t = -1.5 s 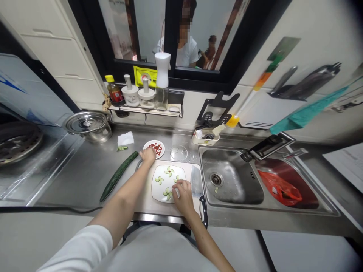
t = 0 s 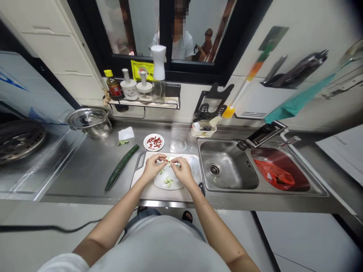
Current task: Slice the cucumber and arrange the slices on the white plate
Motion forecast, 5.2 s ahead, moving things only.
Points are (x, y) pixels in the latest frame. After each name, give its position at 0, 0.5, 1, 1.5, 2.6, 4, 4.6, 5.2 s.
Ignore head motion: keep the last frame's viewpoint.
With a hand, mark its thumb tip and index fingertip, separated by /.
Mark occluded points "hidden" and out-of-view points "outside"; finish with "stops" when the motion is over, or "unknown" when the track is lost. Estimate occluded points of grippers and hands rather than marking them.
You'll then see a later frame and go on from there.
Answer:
left hand: (166, 161)/(166, 158) (168, 165)/(169, 162) (162, 170)/(164, 165) (164, 179)/(166, 177) (166, 179)/(166, 178) (167, 179)/(167, 178) (159, 161)/(159, 160) (154, 147)/(154, 146)
right hand: (173, 163)/(172, 163) (172, 164)/(171, 167) (172, 172)/(171, 175) (170, 180)/(169, 181) (172, 179)/(171, 179) (170, 179)/(171, 180) (173, 174)/(172, 175) (176, 173)/(174, 175)

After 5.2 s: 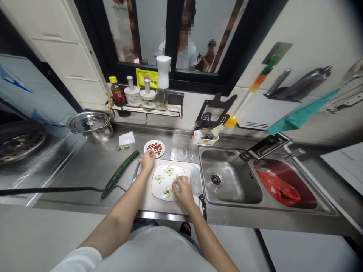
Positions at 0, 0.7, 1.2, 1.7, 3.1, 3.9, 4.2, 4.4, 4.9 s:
left hand: (154, 154)/(154, 153) (155, 152)/(155, 152) (154, 151)/(154, 151) (160, 149)/(159, 150) (156, 172)/(156, 172) (157, 176)/(158, 176) stops
right hand: (175, 183)/(174, 185) (178, 186)/(176, 187) (176, 185)/(174, 186) (174, 179)/(172, 180) (162, 175)/(162, 177) stops

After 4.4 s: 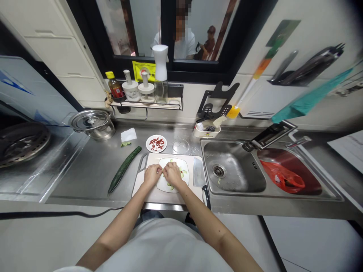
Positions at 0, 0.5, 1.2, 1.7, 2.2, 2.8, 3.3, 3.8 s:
right hand: (164, 170)/(164, 171) (165, 170)/(165, 170) (164, 170)/(165, 170) (164, 170)/(164, 170) (167, 172)/(167, 172) (187, 187)/(189, 183) (182, 180)/(185, 182) (181, 179)/(181, 179)

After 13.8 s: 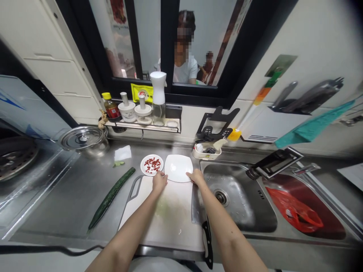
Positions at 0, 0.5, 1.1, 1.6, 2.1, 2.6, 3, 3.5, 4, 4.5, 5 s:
long green cucumber: (111, 196) (111, 196) (109, 192) (110, 193) (114, 193) (129, 206) (127, 208) (128, 211) stops
black-handled kitchen knife: (203, 221) (203, 221) (201, 219) (200, 219) (200, 218) (202, 220) (193, 212) (173, 211) (165, 208) (164, 208) (165, 218)
left hand: (166, 175)/(165, 175) (154, 174)/(153, 173) (120, 180)/(119, 177) (122, 185)/(120, 176) (125, 188)/(126, 179) (141, 205)/(145, 194) (138, 207)/(144, 196) (147, 206)/(149, 196) (154, 202)/(159, 197) stops
right hand: (187, 173)/(192, 172) (191, 171)/(195, 172) (202, 209)/(205, 209) (199, 215)/(205, 214) (199, 216)/(204, 217) (199, 214)/(206, 218) (191, 209)/(195, 213) (174, 211)/(173, 209) (167, 211)/(166, 209) (166, 213)/(165, 210) (168, 225)/(167, 222)

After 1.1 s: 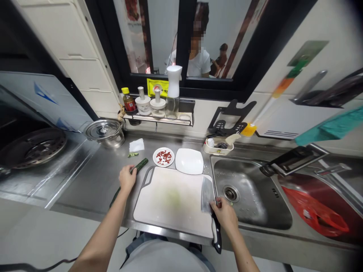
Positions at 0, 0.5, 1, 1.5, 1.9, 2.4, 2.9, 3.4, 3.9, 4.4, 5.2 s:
long green cucumber: (126, 179) (126, 180) (130, 180) (143, 193) (142, 195) (143, 197) stops
black-handled kitchen knife: (211, 210) (210, 209) (210, 208) (212, 209) (203, 201) (184, 199) (176, 196) (175, 196) (176, 205) (176, 205) (174, 196)
left hand: (135, 169)/(134, 167) (136, 173)/(135, 166) (140, 176)/(141, 168) (154, 192)/(157, 183) (151, 194)/(157, 185) (160, 194)/(161, 185) (166, 190)/(171, 186) stops
right hand: (212, 201)/(215, 201) (209, 206)/(215, 206) (209, 207)/(214, 209) (209, 204)/(216, 209) (202, 199)/(205, 204) (185, 200)/(184, 198) (178, 199)/(177, 197) (177, 200)/(176, 198) (180, 211)/(178, 209) (180, 211)/(178, 210) (177, 203)/(174, 201)

